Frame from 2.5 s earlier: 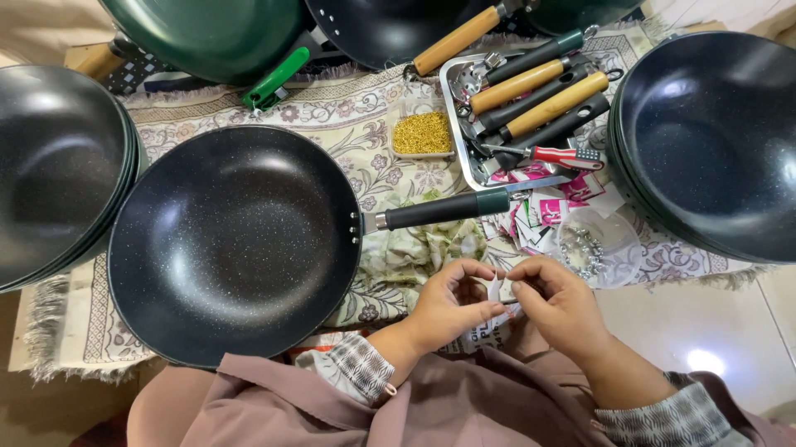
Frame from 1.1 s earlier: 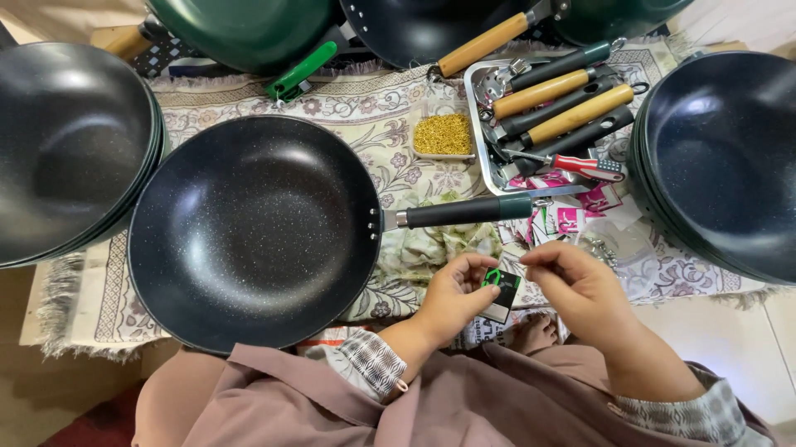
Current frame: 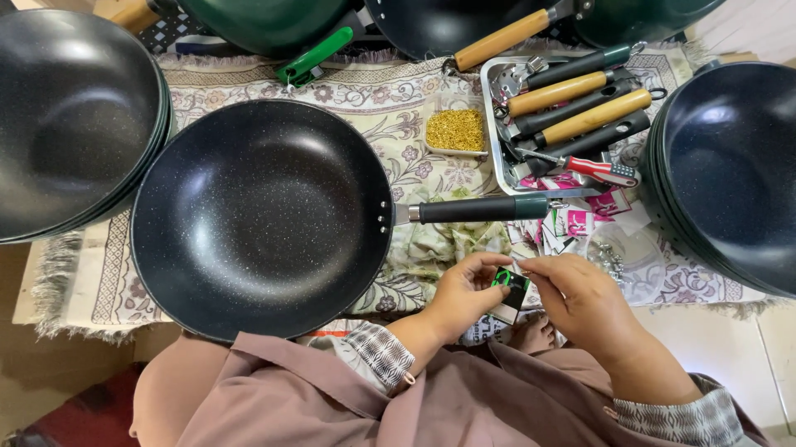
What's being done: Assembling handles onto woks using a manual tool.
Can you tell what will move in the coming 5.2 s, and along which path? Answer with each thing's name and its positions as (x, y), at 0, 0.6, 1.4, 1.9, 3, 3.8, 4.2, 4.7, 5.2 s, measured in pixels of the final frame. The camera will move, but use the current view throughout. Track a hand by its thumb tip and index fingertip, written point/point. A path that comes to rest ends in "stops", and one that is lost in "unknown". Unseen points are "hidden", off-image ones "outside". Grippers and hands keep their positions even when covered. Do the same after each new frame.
small black and green hang tag: (507, 294) (508, 305) (512, 306) (511, 308) (514, 298) (516, 303) (518, 295) (521, 305) (513, 292)
left hand: (509, 290)/(510, 261) (510, 288)/(513, 276) (515, 288)/(514, 280) (515, 289)/(517, 280) (511, 297)/(511, 264) (514, 303)/(515, 269) (520, 305)/(521, 272) (516, 296)/(523, 293) (506, 282)/(512, 277)
right hand: (537, 270)/(524, 264) (517, 284)/(507, 276) (528, 285)/(517, 278) (524, 287)/(513, 284) (532, 282)/(528, 277) (530, 283)/(524, 279) (528, 299)/(522, 283) (528, 306)/(519, 292) (546, 293)/(534, 271)

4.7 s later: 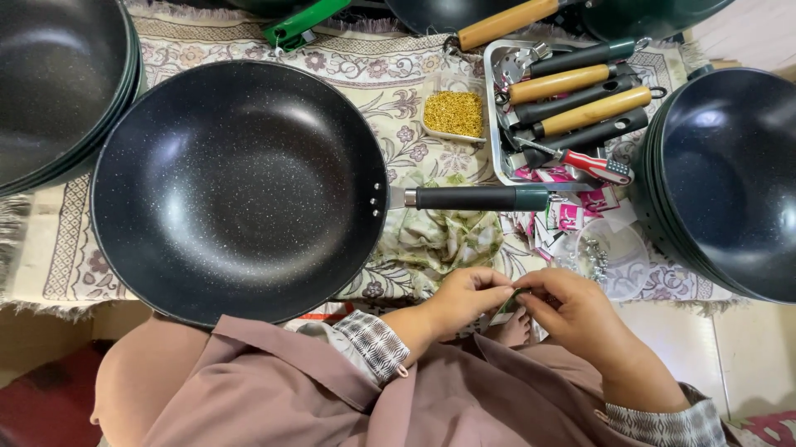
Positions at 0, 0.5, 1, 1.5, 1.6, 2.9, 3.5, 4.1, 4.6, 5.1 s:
left hand: (507, 290)/(514, 286) (501, 276)/(507, 271) (508, 278)/(516, 274) (504, 271)/(510, 271) (501, 268)/(508, 267) (575, 190)/(581, 182) (569, 184)/(571, 181) (568, 186)/(570, 186) (567, 192)/(568, 195) (556, 186)/(554, 192)
right hand: (521, 301)/(514, 286) (540, 288)/(530, 266) (524, 289)/(520, 267) (513, 298)/(515, 276) (516, 295)/(516, 273) (594, 224)/(592, 217) (567, 200)/(553, 205) (552, 214)/(548, 214) (562, 206)/(552, 208) (571, 201)/(560, 200)

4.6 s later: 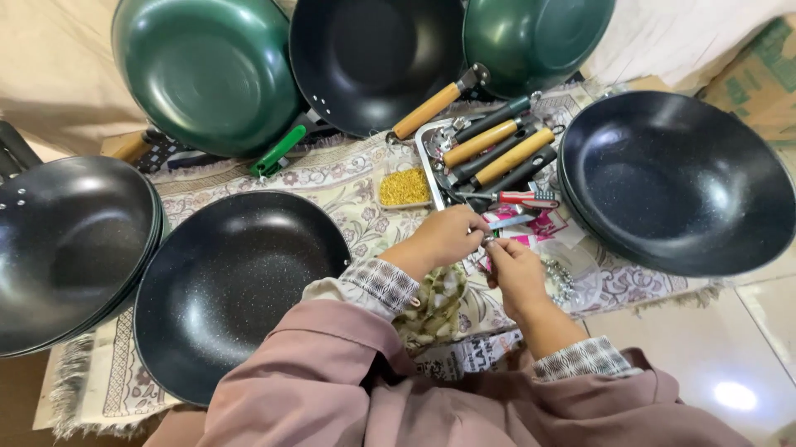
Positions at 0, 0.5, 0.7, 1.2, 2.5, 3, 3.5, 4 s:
right hand: (491, 244)/(484, 248) (492, 239)/(483, 240) (488, 241)/(480, 240) (505, 248)/(500, 231) (495, 262)/(493, 246) (500, 249)/(496, 243) (492, 252)/(491, 246) (490, 250)/(492, 240)

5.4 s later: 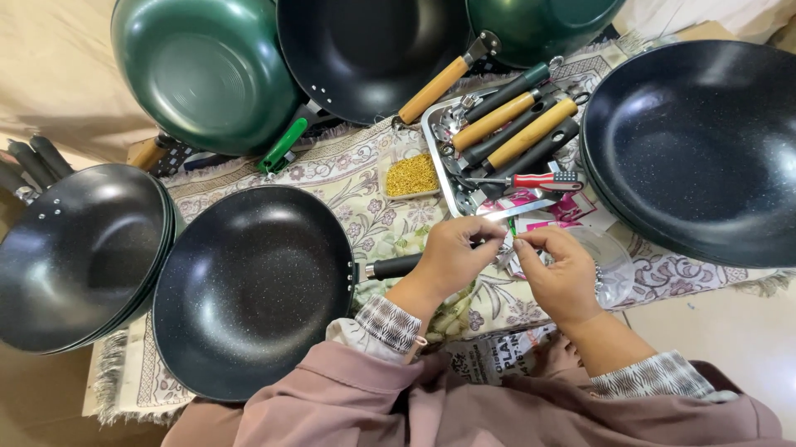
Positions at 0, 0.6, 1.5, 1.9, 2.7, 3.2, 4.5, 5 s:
right hand: (518, 242)/(516, 240) (516, 244)/(513, 243) (515, 251)/(513, 250) (509, 253)/(509, 253) stops

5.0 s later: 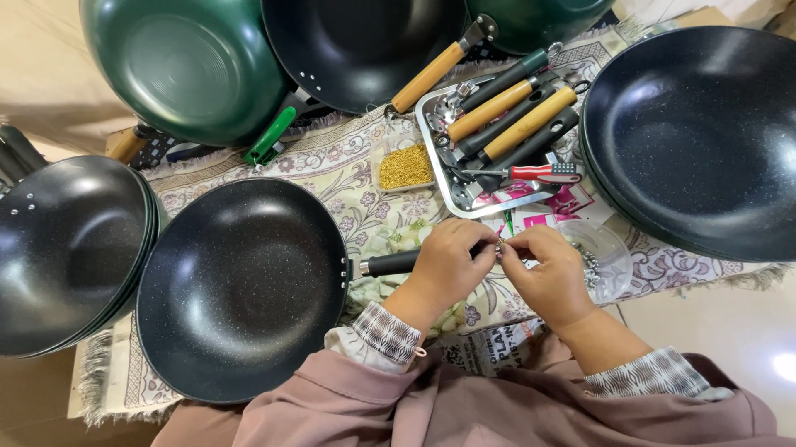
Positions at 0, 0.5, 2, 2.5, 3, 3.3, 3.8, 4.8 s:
right hand: (505, 244)/(506, 245) (503, 247)/(503, 248) (501, 247)/(506, 250) (505, 250)/(506, 251) (508, 252)/(506, 253) (509, 252)/(505, 252) (513, 256)/(513, 252) (506, 263)/(505, 257)

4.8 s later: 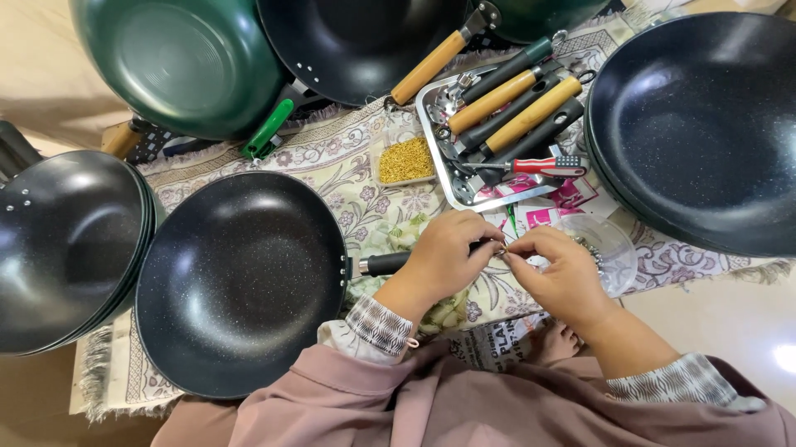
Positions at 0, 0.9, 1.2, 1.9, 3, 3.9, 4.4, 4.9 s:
small black and green hang tag: hidden (465, 316) (474, 298) (488, 266) (497, 278) (492, 287) (492, 282) hidden
left hand: (497, 242)/(499, 237) (489, 305)/(495, 301) (484, 293)/(470, 262) (504, 265)/(505, 250) (510, 280)/(514, 285) (500, 292)/(510, 276) (498, 312)/(500, 291) (448, 337)/(461, 299)
right hand: (510, 257)/(509, 251) (514, 263)/(509, 249) (514, 255)/(510, 240) (554, 278)/(555, 264) (502, 270)/(499, 268) (515, 261)/(505, 256) (517, 262)/(507, 255) (528, 245)/(519, 237)

